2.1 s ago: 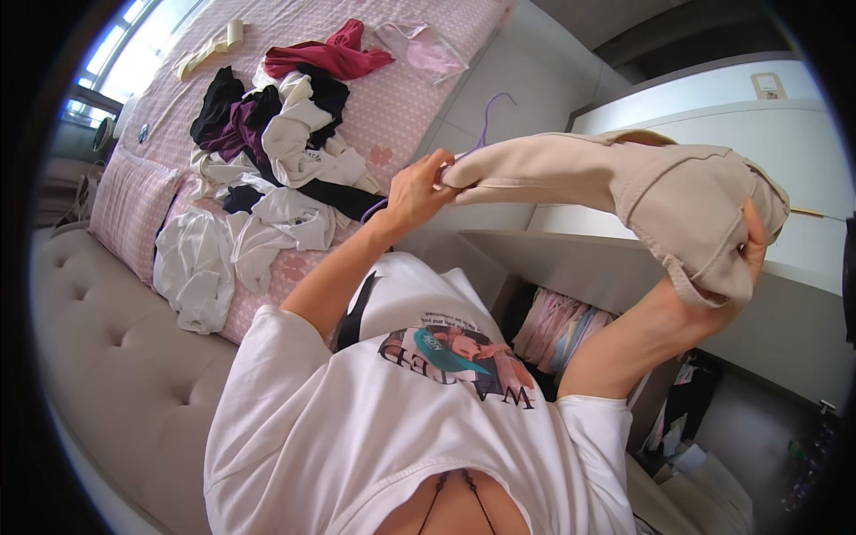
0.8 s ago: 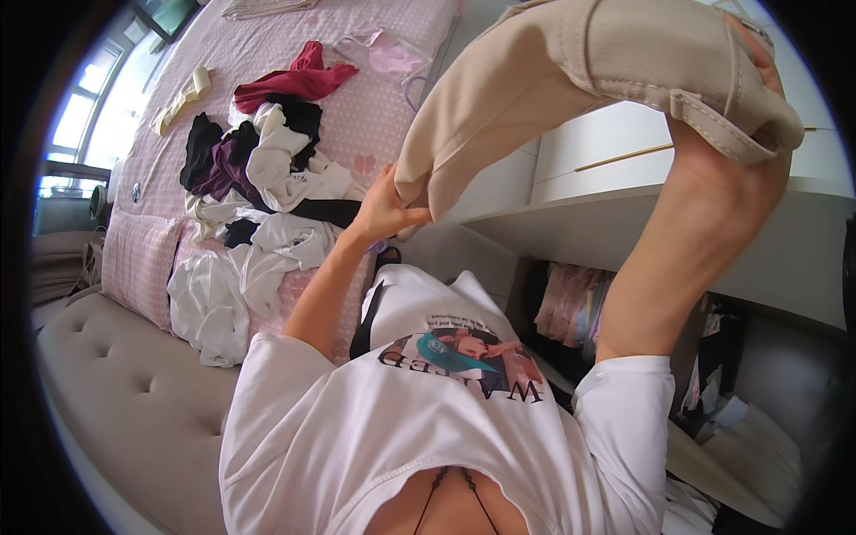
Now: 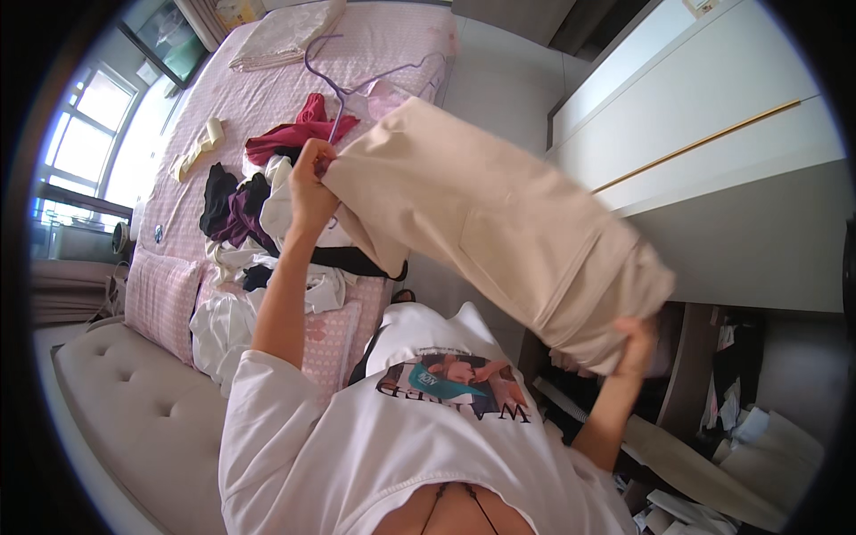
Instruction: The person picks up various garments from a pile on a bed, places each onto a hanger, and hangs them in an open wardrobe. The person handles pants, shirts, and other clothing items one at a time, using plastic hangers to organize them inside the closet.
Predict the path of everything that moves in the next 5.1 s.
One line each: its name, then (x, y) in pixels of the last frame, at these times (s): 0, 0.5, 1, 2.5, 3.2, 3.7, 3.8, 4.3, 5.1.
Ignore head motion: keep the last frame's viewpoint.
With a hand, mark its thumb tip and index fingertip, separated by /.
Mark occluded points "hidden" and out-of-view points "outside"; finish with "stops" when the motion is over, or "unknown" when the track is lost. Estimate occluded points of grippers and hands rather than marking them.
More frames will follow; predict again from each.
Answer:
beige pants: (495, 221) (374, 171) (377, 221) (392, 210) (574, 352) (681, 451) (693, 455) (800, 414) (775, 442)
purple plastic hanger: (350, 96) (436, 90) (395, 96) (425, 157) (683, 457) hidden hidden hidden hidden
left hand: (345, 163)/(335, 160) (359, 181)/(359, 172) (325, 196)/(322, 189) (460, 222)/(464, 213) (628, 503)/(642, 502) (622, 424)/(623, 427) (624, 406)/(625, 410) (651, 363)/(649, 367) (638, 364)/(634, 365)
right hand: (624, 320)/(629, 296) (497, 203)/(507, 181) (457, 168)/(457, 164) (467, 300)/(454, 291) outside unknown

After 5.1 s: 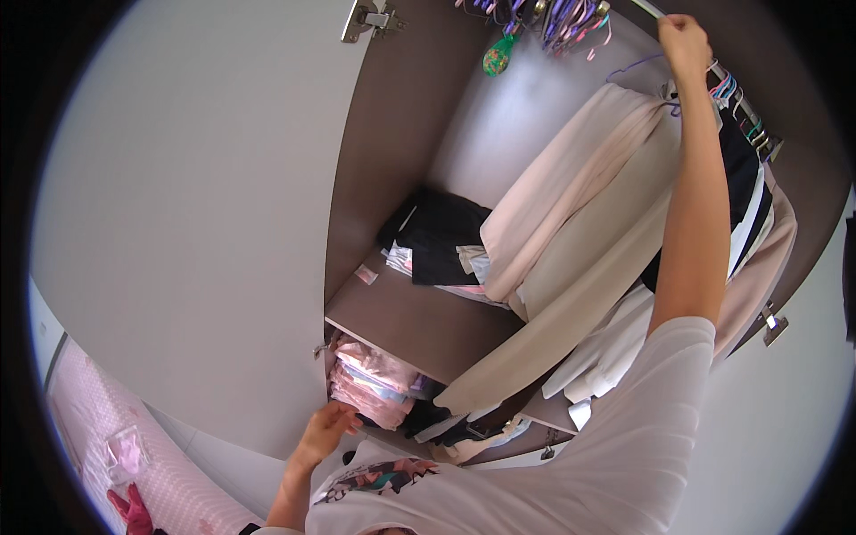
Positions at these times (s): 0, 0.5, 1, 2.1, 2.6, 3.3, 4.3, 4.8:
beige pants: (568, 181) (531, 217) stops
purple plastic hanger: (655, 67) (676, 86) hidden hidden hidden hidden hidden hidden
left hand: (351, 414)/(356, 412) (341, 422)/(346, 421) (336, 429)/(337, 428) outside outside unknown
right hand: (664, 19)/(672, 18) (613, 22)/(607, 23) (576, 136)/(581, 119) unknown

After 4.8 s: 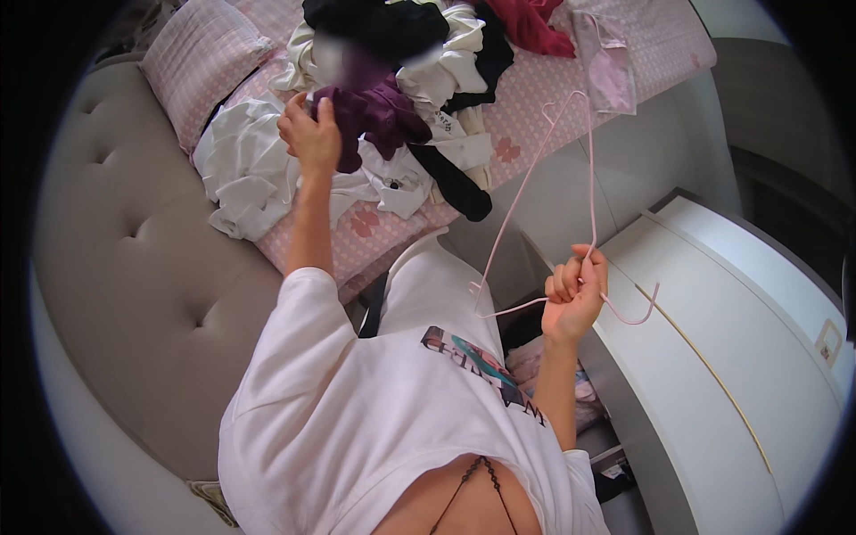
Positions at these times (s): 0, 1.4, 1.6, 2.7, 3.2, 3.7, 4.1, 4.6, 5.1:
pink plastic hanger: (555, 234) (539, 225) (558, 248) (594, 410) (621, 414) (630, 461) (649, 437) (628, 407) (589, 496)
purple top: (372, 114) (372, 103) (425, 114) (614, 380) (648, 428) (675, 459) (675, 423) (606, 431) (610, 487)
left hand: (339, 99)/(338, 91) (398, 94)/(406, 83) (418, 78)/(440, 52) (657, 303)/(674, 291) (654, 350)/(673, 349) (608, 334)/(638, 333) (570, 341)/(587, 323) (591, 348)/(588, 329) (624, 353)/(629, 344)
right hand: (591, 258)/(577, 247) (576, 245)/(562, 238) (584, 275)/(569, 267) (591, 422)/(586, 415) (631, 418)/(627, 411) (675, 460)/(674, 455) (698, 439)/(693, 434) (654, 406)/(650, 398) (594, 501)/(593, 497)

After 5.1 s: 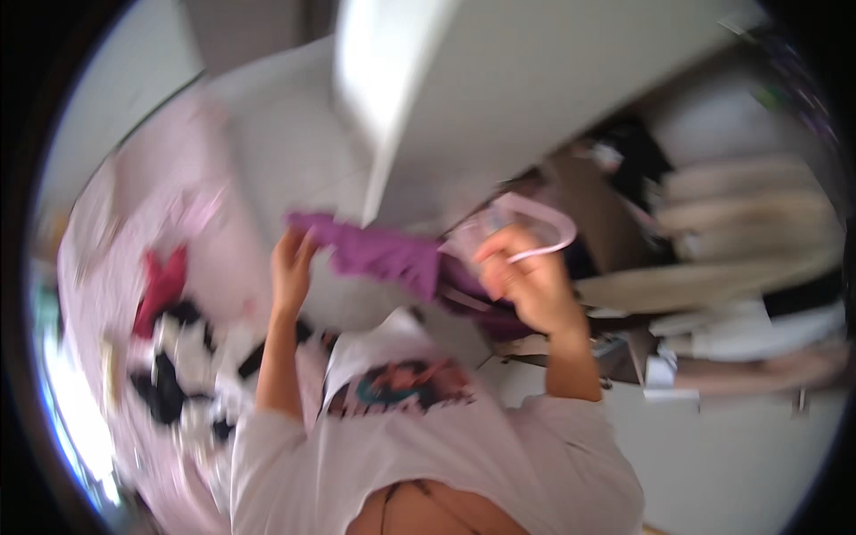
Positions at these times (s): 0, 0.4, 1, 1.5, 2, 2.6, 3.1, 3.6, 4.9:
beige pants: (736, 194) (736, 194) (736, 194) (736, 194) (736, 194) (727, 170) (705, 134) (703, 132) (705, 149)
purple plastic hanger: hidden hidden hidden hidden hidden (829, 160) (815, 133) (813, 124) (816, 138)
pink plastic hanger: (475, 274) (610, 316) (639, 329) (697, 296) (771, 340) (800, 330) hidden hidden hidden
purple top: (401, 261) (505, 301) (534, 337) (556, 308) (653, 331) (699, 322) (790, 290) (811, 222) (794, 221)
left hand: (313, 234)/(313, 224) (448, 218)/(453, 205) (581, 252)/(590, 240) (647, 207)/(645, 205) (838, 250)/(831, 222) unknown
right hand: (494, 258)/(485, 262) (621, 323)/(613, 315) (657, 349)/(653, 335) (642, 414)/(644, 392) (709, 430)/(702, 419) (750, 412)/(744, 400) (840, 342)/(841, 333) unknown

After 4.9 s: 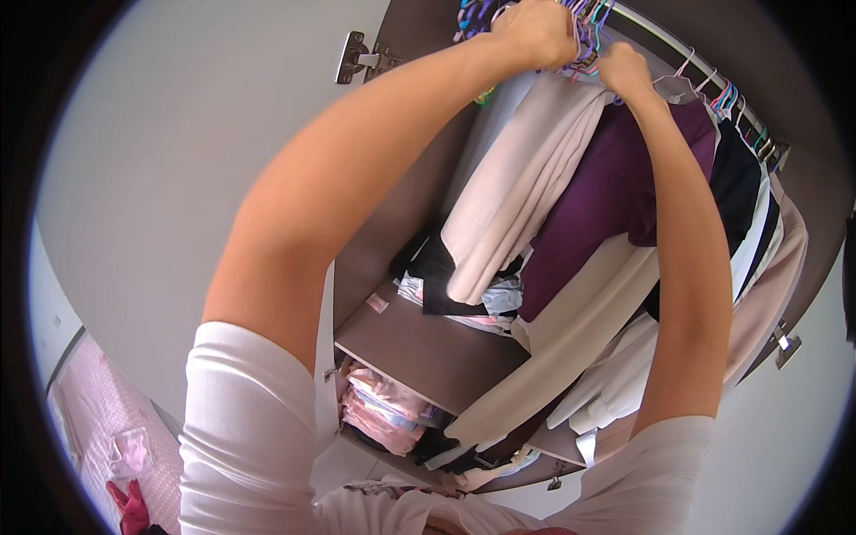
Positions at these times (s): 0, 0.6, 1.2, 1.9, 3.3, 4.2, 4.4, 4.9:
teal plastic hanger: hidden (607, 20) (610, 14) (621, 42) (178, 521) (188, 532) (189, 533) (145, 516)
left hand: (563, 37)/(560, 34) (503, 165)/(500, 151) (366, 318)/(365, 305) (339, 365)/(339, 354) outside outside unknown
right hand: (602, 59)/(606, 65) (593, 44)/(594, 54) (608, 35)/(606, 39) (599, 88)/(594, 105) (178, 519)/(184, 517) (193, 533)/(198, 531) outside/(198, 533) (160, 530)/(158, 519)

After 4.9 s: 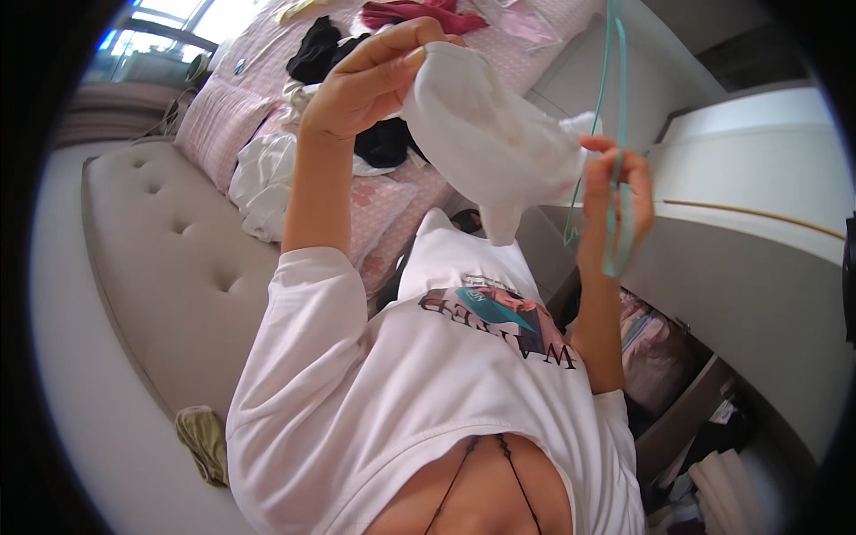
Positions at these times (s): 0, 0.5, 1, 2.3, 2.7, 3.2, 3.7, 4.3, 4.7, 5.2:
teal plastic hanger: (605, 134) (629, 211) (643, 207) (605, 333) (606, 346) (579, 380) (577, 397) (575, 409) (597, 428) (617, 429)
white shirt: (492, 134) (565, 196) (594, 159) (644, 238) (634, 267) (624, 291) (630, 324) (651, 348) (656, 372) (671, 394)
left hand: (408, 53)/(441, 49) (615, 115)/(609, 111) (529, 152)/(529, 141) (623, 295)/(638, 305) (633, 280)/(654, 290) (603, 348)/(612, 353) (604, 365)/(615, 373) (605, 392)/(618, 409) (575, 346)/(601, 355) (553, 343)/(566, 354)
right hand: (591, 163)/(606, 160) (597, 181)/(613, 174) (639, 186)/(645, 185) (615, 330)/(606, 324) (608, 365)/(603, 362) (594, 385)/(587, 379) (574, 409)/(565, 400) (601, 416)/(594, 412) (622, 455)/(616, 451) (651, 461)/(642, 459)

